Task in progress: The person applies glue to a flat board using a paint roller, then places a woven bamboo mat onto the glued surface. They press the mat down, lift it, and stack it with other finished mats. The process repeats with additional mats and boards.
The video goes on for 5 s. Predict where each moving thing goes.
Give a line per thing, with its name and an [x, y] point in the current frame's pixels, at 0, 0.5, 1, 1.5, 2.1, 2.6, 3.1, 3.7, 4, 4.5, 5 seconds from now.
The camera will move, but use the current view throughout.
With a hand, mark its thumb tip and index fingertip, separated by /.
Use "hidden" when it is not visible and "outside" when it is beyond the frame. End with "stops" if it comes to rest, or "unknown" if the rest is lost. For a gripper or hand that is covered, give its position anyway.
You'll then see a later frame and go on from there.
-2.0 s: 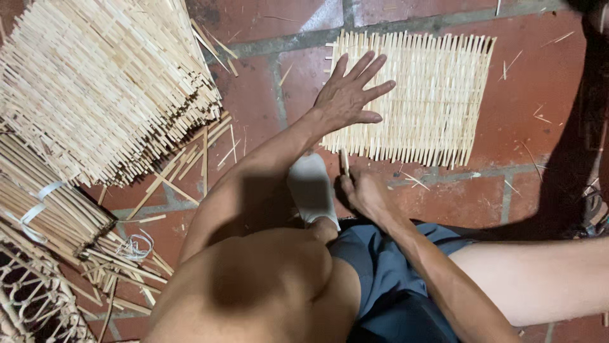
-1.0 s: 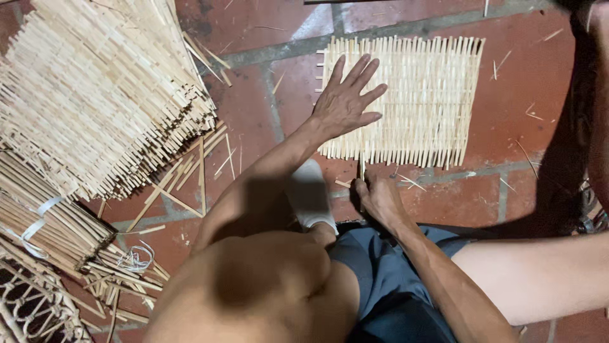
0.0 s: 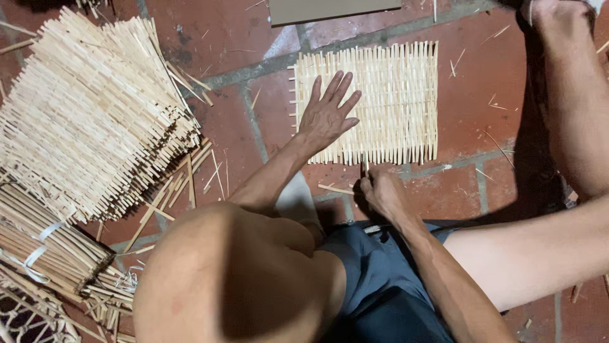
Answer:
short flat bamboo stick: [365, 167] [360, 175] [398, 169] [392, 176] [465, 173] stops
left hand: [358, 124]/[359, 91] [364, 135]/[363, 99] [375, 132]/[377, 99] [382, 140]/[390, 114] [333, 139]/[320, 101] [334, 141]/[320, 101] [320, 158]/[304, 131] [294, 19]/[293, 12] [297, 18]/[293, 10] [280, 36]/[281, 26] [282, 38]/[282, 20]
right hand: [363, 180]/[369, 178] [356, 181]/[361, 183] [393, 183]/[395, 184] [386, 180]/[387, 185] [447, 122]/[447, 118] [418, 116]/[421, 101] outside outside outside outside outside

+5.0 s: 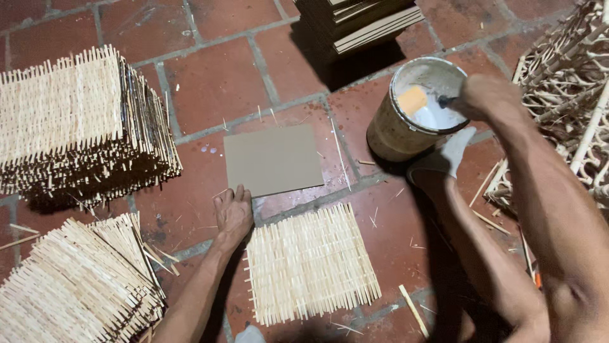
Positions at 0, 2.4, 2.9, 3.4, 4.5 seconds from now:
small paint roller with black handle: [433, 99] [455, 100] [297, 141] [292, 142] [297, 129]
right hand: [442, 104]/[473, 108] [468, 131]/[461, 145] [330, 157]/[334, 148] [319, 145]/[323, 136] [320, 126]/[328, 126]

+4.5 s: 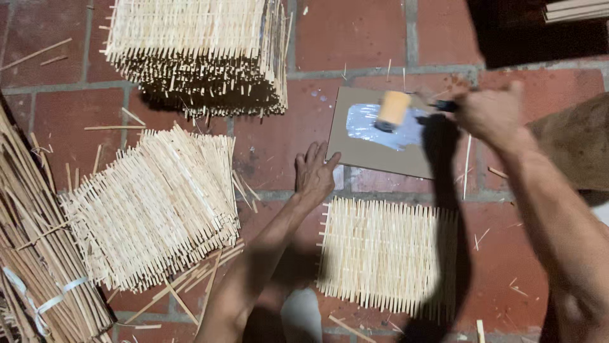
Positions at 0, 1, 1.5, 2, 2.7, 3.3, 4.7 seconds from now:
small paint roller with black handle: [419, 105] [421, 111] [373, 134] [428, 158] [411, 178] [369, 146] [474, 160]
left hand: [325, 173]/[338, 154] [329, 178]/[340, 156] [308, 160]/[318, 144] [321, 163]/[333, 152] [320, 159]/[329, 147] [322, 162]/[334, 150] [329, 185]/[338, 179]
right hand: [453, 111]/[462, 114] [452, 118]/[464, 122] [417, 143]/[420, 138] [442, 189]/[464, 192] [401, 201]/[412, 206] [359, 172]/[369, 176] [513, 184]/[521, 173]

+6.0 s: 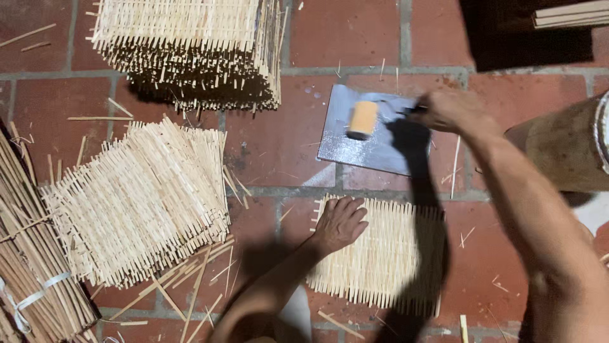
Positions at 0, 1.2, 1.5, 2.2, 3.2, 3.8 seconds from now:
small paint roller with black handle: [386, 111] [379, 85] [482, 99] outside [426, 212] outside
right hand: [410, 120]/[415, 109] [405, 85]/[413, 81] [510, 96]/[531, 84] outside [423, 245]/[431, 231] outside

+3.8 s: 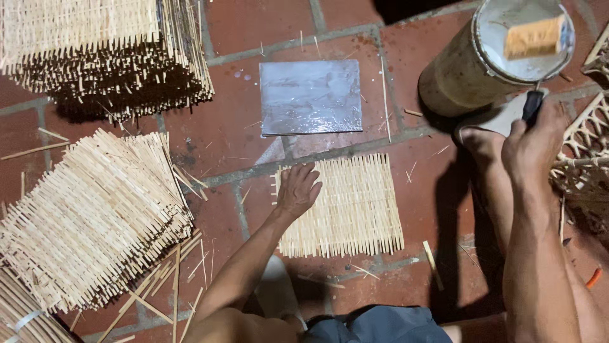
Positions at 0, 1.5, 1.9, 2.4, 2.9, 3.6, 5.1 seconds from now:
flat brown board: [311, 97] [314, 84] [329, 49] [333, 213] [334, 204] [344, 198] [342, 201]
small paint roller with black handle: [538, 69] [528, 118] stops
left hand: [319, 186]/[317, 174] [254, 63]/[262, 82] [218, 44]/[241, 59] [276, 228]/[272, 211] [287, 223]/[285, 208] [291, 215]/[294, 205] [293, 219]/[299, 205]
right hand: [523, 127]/[531, 112] [369, 84]/[368, 91] [418, 62]/[402, 58] [396, 225]/[389, 213] [390, 219]/[388, 199] [393, 211]/[394, 194] [394, 209]/[393, 195]

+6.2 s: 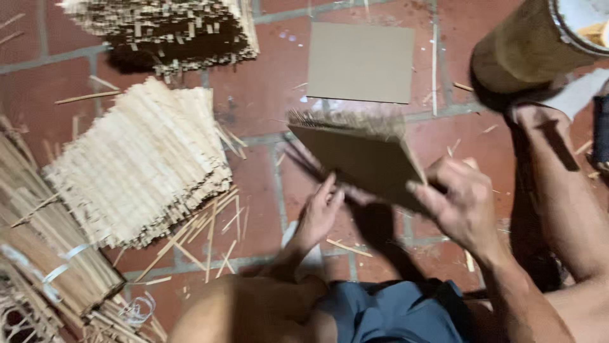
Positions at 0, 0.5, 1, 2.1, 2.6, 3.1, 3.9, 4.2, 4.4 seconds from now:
woven bamboo mat: [357, 152] [334, 159] [335, 173] [346, 199] [353, 201] [396, 165] [287, 72] outside outside
left hand: [341, 195]/[337, 177] [309, 157]/[319, 150] [297, 158]/[307, 152] [289, 173]/[304, 169] [288, 163]/[305, 161] [296, 154]/[317, 152] [203, 93]/[206, 81] outside outside
right hand: [415, 187]/[419, 182] [415, 207]/[420, 193] [411, 197]/[430, 173] [418, 206]/[429, 184] [427, 208]/[439, 187] [470, 184]/[477, 166] [367, 62]/[367, 53] outside outside

